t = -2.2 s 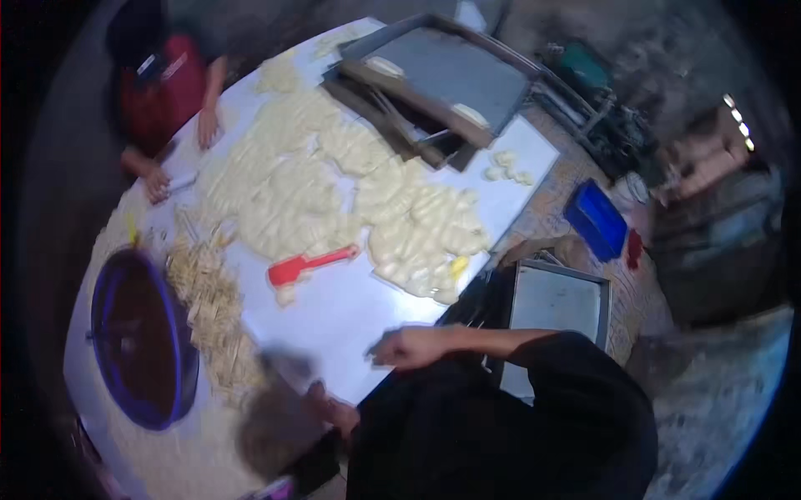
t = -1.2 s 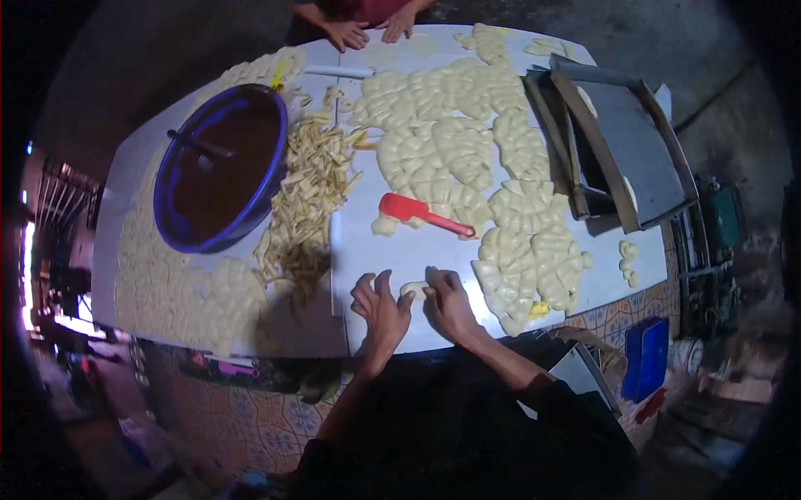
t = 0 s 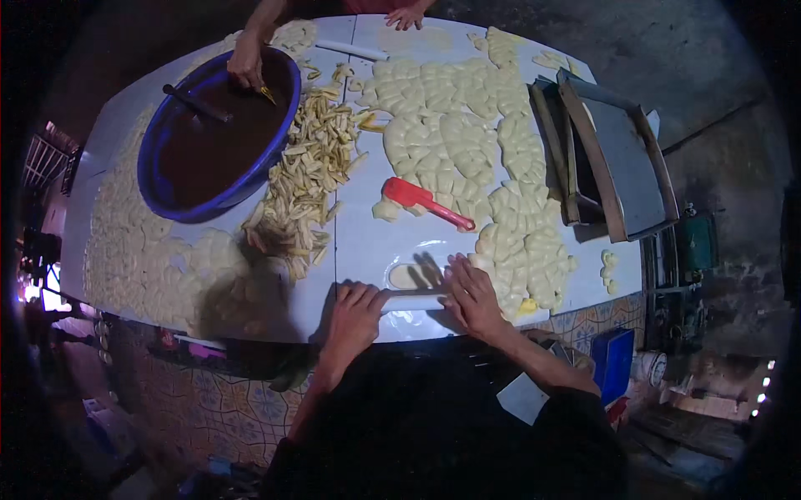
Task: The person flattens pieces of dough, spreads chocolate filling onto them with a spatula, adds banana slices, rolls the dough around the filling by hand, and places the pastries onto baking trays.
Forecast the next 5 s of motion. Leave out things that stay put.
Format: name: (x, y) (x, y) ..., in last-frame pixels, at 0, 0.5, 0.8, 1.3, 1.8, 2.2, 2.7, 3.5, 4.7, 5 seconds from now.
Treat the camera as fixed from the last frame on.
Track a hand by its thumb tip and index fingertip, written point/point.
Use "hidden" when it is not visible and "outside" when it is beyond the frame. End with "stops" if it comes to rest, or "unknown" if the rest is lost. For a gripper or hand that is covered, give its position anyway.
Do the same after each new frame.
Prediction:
red spatula: (425, 203) (425, 203) (425, 203) (409, 196) (258, 150) (253, 147) (440, 284) (402, 204) stops
white rolling pin: (411, 301) (410, 298) (404, 247) (366, 256) (340, 283) (344, 284) (336, 275) (330, 283) (319, 278) (319, 278)
left hand: (368, 297)/(369, 281) (387, 313)/(378, 285) (380, 211)/(361, 183) (381, 265)/(388, 230) (361, 292)/(353, 263) (366, 292)/(356, 266) (341, 293)/(330, 267) (354, 310)/(344, 285) (393, 288)/(395, 279) (399, 298)/(399, 292)
right hand: (445, 292)/(443, 264) (433, 304)/(430, 283) (425, 230)/(420, 211) (419, 202)/(419, 189) (254, 166)/(254, 165) (249, 158)/(253, 157) (440, 298)/(423, 280) (349, 245)/(342, 228) (419, 290)/(411, 279) (426, 293)/(422, 288)

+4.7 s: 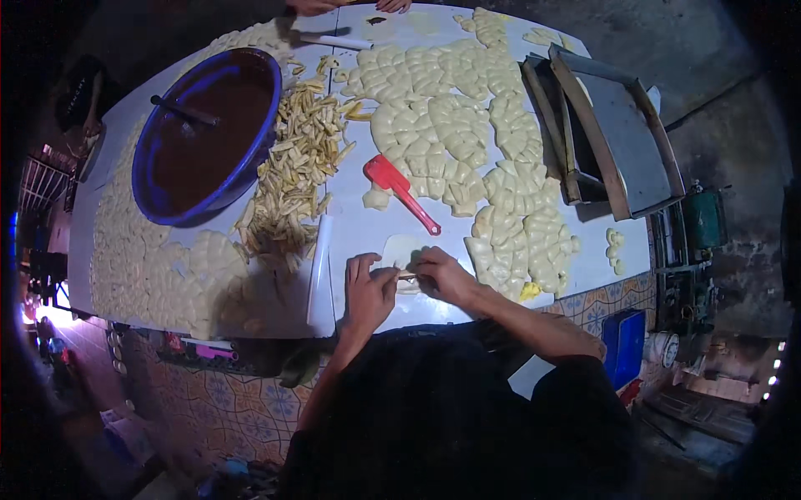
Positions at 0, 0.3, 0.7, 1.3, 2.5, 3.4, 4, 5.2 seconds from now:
dough piece: (404, 262) (405, 261) (406, 254) (405, 244) hidden (404, 311) stops
dough piece: hidden hidden hidden hidden hidden (502, 265) (404, 282) (394, 283)
left hand: (393, 277)/(395, 268) (399, 287)/(399, 280) (401, 280)/(409, 248) (390, 215)/(359, 192) (329, 275)/(322, 258) (426, 275)/(428, 256) (401, 272)/(404, 261) (395, 279)/(384, 254)
right hand: (420, 278)/(411, 267) (427, 281)/(423, 276) (424, 275)/(418, 258) (418, 220)/(437, 192) (372, 294)/(354, 277) (516, 277)/(517, 240) (426, 284)/(418, 264) (405, 271)/(398, 260)

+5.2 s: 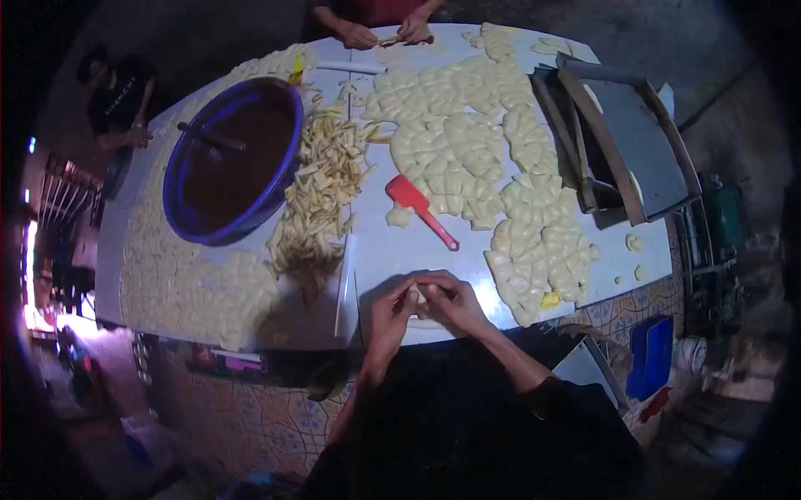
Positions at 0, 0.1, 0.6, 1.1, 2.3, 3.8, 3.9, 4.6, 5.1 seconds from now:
red spatula: (419, 209) (419, 209) (419, 209) (419, 209) (419, 209) (280, 170) (276, 170) (453, 283) (447, 209)
white rolling pin: (345, 285) (345, 285) (345, 285) (348, 273) (409, 240) (379, 299) (376, 300) (354, 295) (344, 312)
dough piece: (417, 296) (418, 291) (421, 292) (420, 275) (420, 270) stops
left hand: (417, 292)/(407, 269) (414, 285)/(414, 277) (430, 301)/(418, 265) (398, 298)/(369, 267) (404, 191)/(385, 164) (393, 314)/(382, 284) (389, 312)/(377, 284) (364, 298)/(349, 276) (352, 305)/(333, 286)
right hand: (426, 285)/(420, 274) (421, 284)/(416, 275) (436, 303)/(426, 278) (444, 291)/(438, 270) (440, 219)/(432, 198) (275, 181)/(272, 187) (274, 177)/(269, 186) (452, 296)/(437, 276) (447, 224)/(439, 212)

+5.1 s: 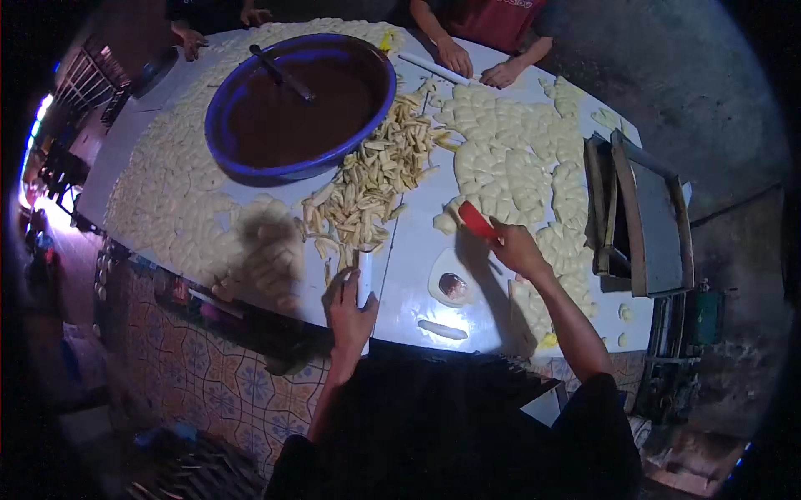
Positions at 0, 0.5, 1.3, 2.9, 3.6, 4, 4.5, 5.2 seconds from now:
white rolling pin: (364, 297) (325, 277) (332, 281) stops
dough piece: (442, 330) (442, 330) (442, 330) (442, 330) (442, 330) (442, 330) (441, 330) (605, 270)
dough piece: (451, 279) (451, 279) (451, 279) (452, 268) (456, 249) (456, 263) (444, 322) (620, 266)
banana slice: hidden (385, 261) (445, 256) hidden hidden hidden hidden hidden
left hand: (370, 293)/(358, 268) (341, 271)/(328, 254) (410, 276)/(417, 263) (433, 281)/(433, 274) (440, 270)/(440, 240) (434, 269)/(441, 252) (413, 335)/(427, 302) (420, 266)/(408, 243)
right hand: (486, 244)/(482, 232) (394, 266)/(388, 259) (444, 268)/(439, 257) (467, 280)/(468, 270) (458, 274)/(470, 249) (465, 273)/(466, 253) (464, 340)/(462, 307) (607, 271)/(596, 263)

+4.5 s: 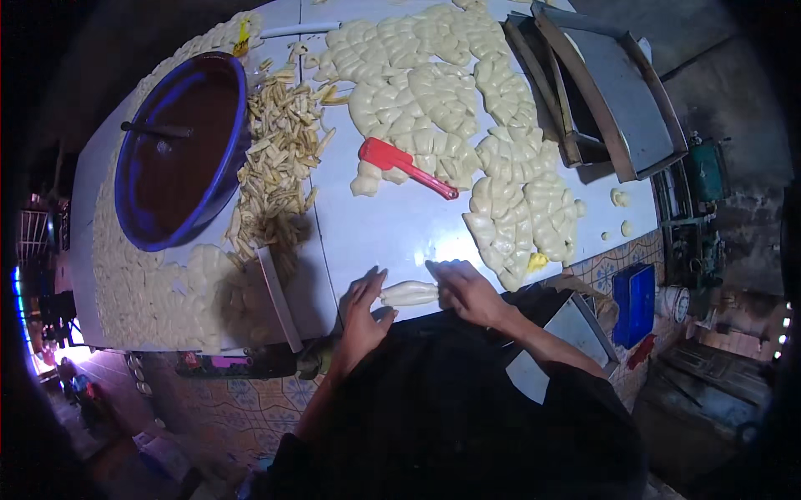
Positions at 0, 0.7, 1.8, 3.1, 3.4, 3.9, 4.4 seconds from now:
white rolling pin: (279, 299) (279, 299) (279, 299) (358, 286) (382, 271) (374, 222) (348, 227)
dough piece: (409, 299) (582, 164) (635, 145) stops
dough piece: (409, 289) (597, 157) (640, 142) stops
dough piece: hidden hidden (574, 211) (393, 246) (392, 248) stops
left hand: (390, 308)/(388, 270) (364, 238)/(345, 218) (403, 257)/(398, 233) (355, 305)/(352, 283) (375, 281)/(381, 259) (377, 173)/(353, 147) (383, 221)/(390, 180)
right hand: (444, 295)/(427, 262) (584, 164)/(569, 157) (574, 214)/(577, 197) (435, 274)/(425, 249) (429, 263)/(418, 246) (416, 194)/(406, 177) (409, 163)/(413, 151)

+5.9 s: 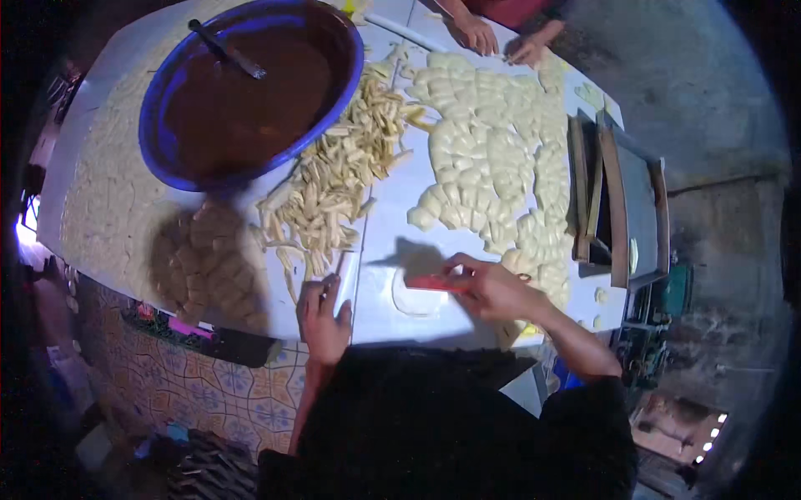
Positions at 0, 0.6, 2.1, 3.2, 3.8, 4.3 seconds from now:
red spatula: (451, 284) (449, 314) (460, 239) stops
dough piece: (418, 290) (418, 290) (418, 290) (412, 282) (416, 278) (415, 272)
banana slice: hidden hidden (339, 217) (409, 282) hidden hidden
left hand: (345, 302)/(338, 274) (344, 299)/(335, 272) (346, 296)/(338, 271) (398, 278)/(405, 274) (396, 285)/(399, 283) (392, 284)/(398, 276)
right hand: (463, 292)/(434, 280) (460, 328)/(448, 308) (333, 217)/(337, 202) (421, 287)/(418, 274) (430, 290)/(430, 280) (426, 291)/(428, 280)

